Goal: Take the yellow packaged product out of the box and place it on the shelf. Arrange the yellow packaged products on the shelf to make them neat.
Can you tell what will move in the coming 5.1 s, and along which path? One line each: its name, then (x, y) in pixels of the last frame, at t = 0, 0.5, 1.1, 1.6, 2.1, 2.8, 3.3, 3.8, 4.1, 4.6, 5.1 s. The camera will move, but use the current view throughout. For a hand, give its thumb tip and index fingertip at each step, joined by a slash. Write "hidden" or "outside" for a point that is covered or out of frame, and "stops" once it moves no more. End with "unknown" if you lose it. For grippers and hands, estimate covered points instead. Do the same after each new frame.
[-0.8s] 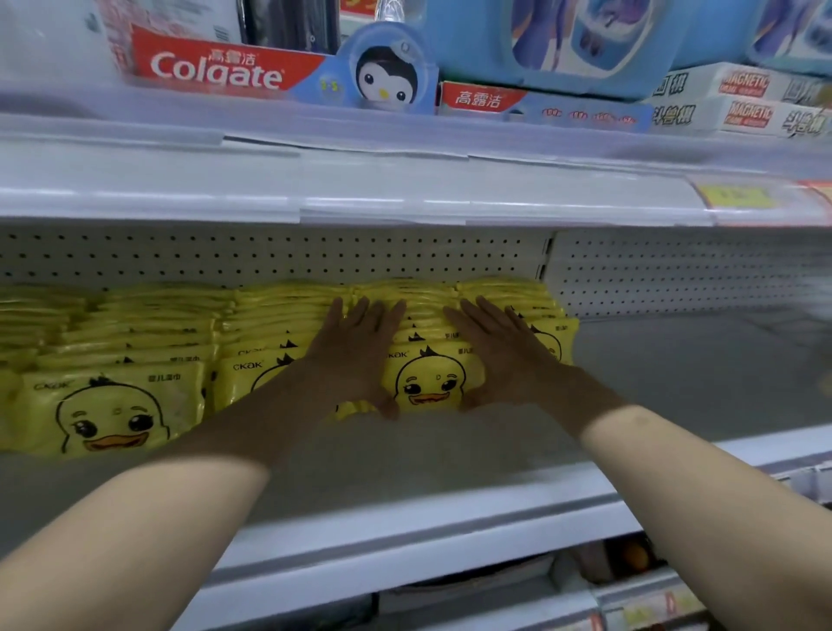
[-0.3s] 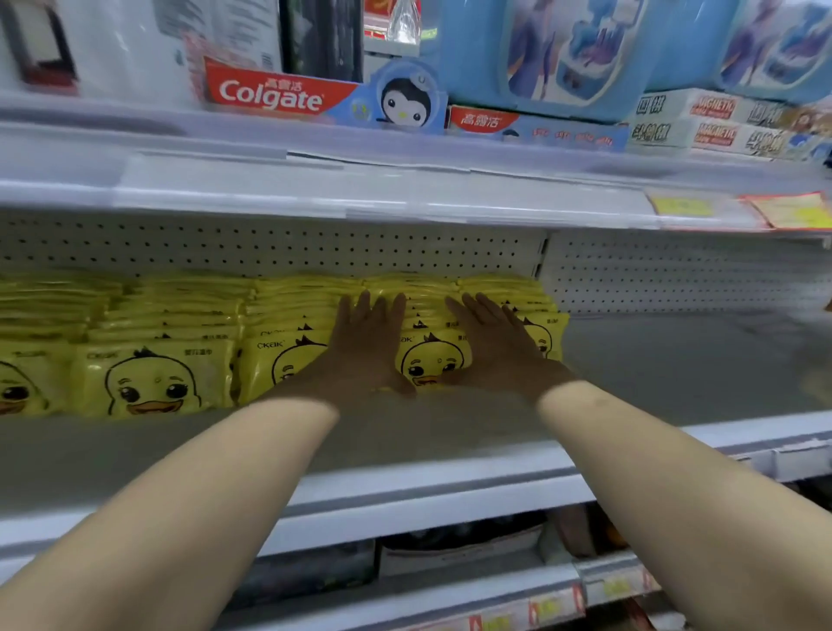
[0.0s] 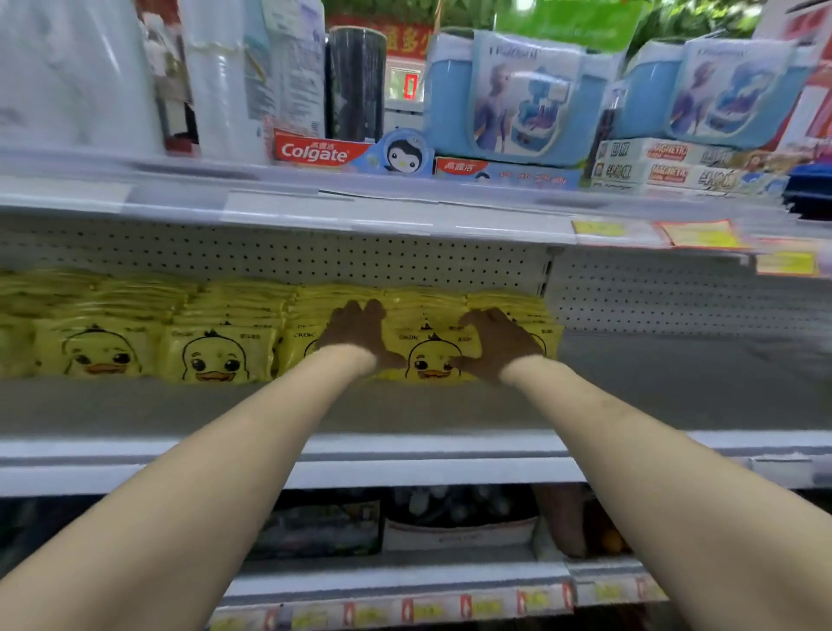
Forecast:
left hand: (407, 364)/(381, 312) (340, 501)/(291, 440) outside outside outside outside outside outside outside outside outside
right hand: (450, 361)/(459, 320) (461, 479)/(444, 407) outside/(128, 553) outside outside outside outside outside outside outside outside

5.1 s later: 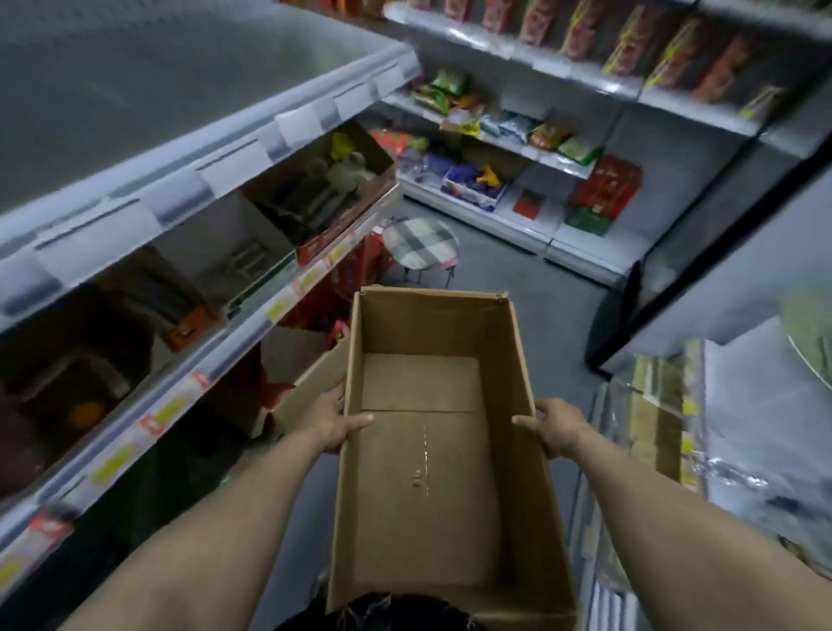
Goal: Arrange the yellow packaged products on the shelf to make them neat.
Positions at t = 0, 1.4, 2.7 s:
empty brown cardboard box: (435, 455) (463, 214) (438, 208)
left hand: (373, 415)/(356, 385) (435, 178)/(421, 169) (418, 181)/(392, 175)
right hand: (512, 417)/(523, 417) (504, 182)/(509, 186) (471, 182)/(481, 190)

